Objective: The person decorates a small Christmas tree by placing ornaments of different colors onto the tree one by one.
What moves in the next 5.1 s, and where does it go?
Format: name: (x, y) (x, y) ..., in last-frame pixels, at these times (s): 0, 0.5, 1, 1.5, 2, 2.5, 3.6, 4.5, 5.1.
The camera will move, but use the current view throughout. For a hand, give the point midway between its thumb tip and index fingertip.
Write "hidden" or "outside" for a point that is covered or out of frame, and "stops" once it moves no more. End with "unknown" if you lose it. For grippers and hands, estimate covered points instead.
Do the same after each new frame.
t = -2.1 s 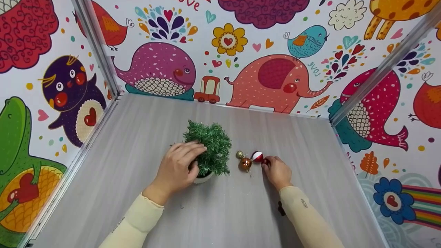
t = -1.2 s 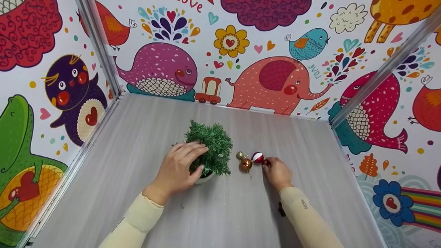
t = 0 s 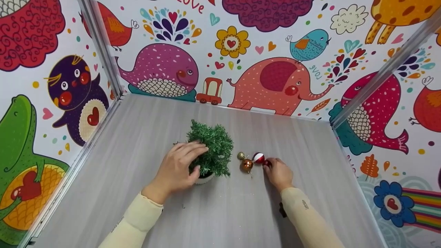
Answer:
small dark red ball ornament: (267, 163) (267, 163) (270, 162) (256, 159) (234, 161) (224, 161) (222, 170) (211, 177) (206, 182)
left hand: (202, 160) (202, 160) (203, 160) (203, 160) (207, 161) (213, 172) (207, 169) (206, 171) (202, 177)
right hand: (266, 167) (265, 166) (269, 165) (254, 163) (232, 165) (223, 164) (220, 172) (209, 179) (211, 182)

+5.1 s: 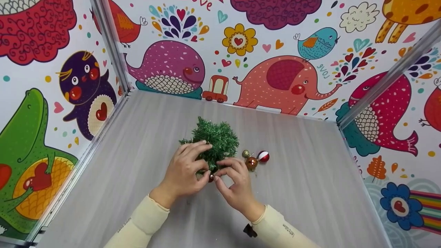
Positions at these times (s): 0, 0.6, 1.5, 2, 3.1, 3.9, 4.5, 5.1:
right hand: (216, 178) (218, 171) (216, 170) (215, 176) (216, 168) (215, 170) (216, 170) (229, 168)

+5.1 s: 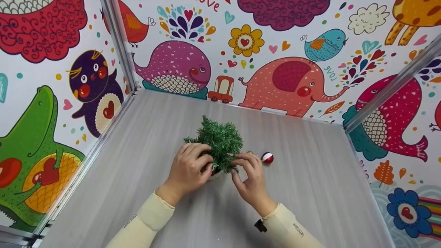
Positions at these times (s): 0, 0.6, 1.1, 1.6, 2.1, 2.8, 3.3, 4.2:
left hand: (211, 164) (218, 157) (220, 160) (220, 160) (218, 159) (213, 158) (206, 157) (199, 155)
right hand: (233, 169) (249, 174) (265, 178) (274, 171) (274, 164) (267, 161) stops

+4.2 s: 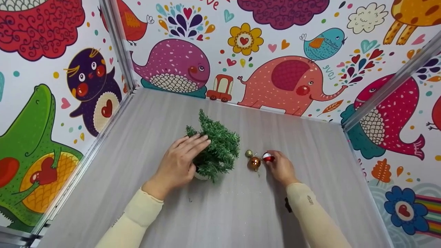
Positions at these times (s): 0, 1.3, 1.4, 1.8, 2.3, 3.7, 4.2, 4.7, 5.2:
red and white ball ornament: (268, 157) (269, 157) (269, 157) (272, 154) (261, 160) (230, 176) (225, 176) (224, 179) (217, 188)
left hand: (199, 154) (200, 153) (200, 153) (200, 153) (199, 154) (203, 158) (205, 173) (203, 173) (203, 178)
right hand: (267, 160) (268, 159) (268, 159) (271, 157) (260, 163) (228, 178) (223, 179) (223, 181) (217, 189)

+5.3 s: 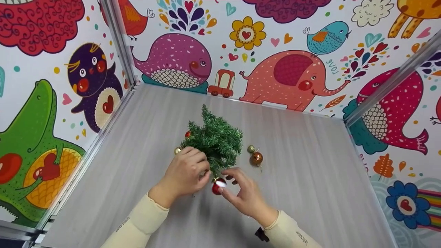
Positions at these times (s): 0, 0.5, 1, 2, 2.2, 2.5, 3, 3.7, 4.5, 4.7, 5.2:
red and white ball ornament: (219, 185) (211, 188) (209, 185) (211, 182) (212, 181) (215, 178) (215, 177) (210, 178) (211, 182) (212, 182) (211, 178)
left hand: (207, 174) (207, 172) (207, 174) (206, 167) (208, 165) (209, 163) (208, 163) (208, 164) (209, 166) (210, 163) (215, 156)
right hand: (220, 183) (216, 177) (215, 178) (218, 172) (219, 171) (220, 169) (220, 169) (218, 170) (219, 170) (221, 169) (241, 169)

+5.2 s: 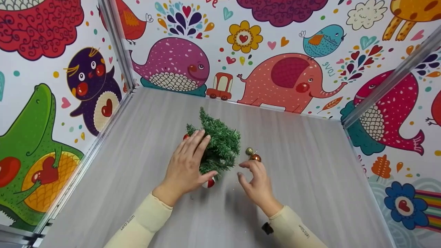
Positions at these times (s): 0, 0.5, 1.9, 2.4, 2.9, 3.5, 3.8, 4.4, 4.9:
left hand: (213, 158) (212, 158) (211, 157) (210, 158) (206, 156) (199, 153) (196, 152) (196, 152) (192, 150)
right hand: (240, 171) (264, 167) (255, 161) stops

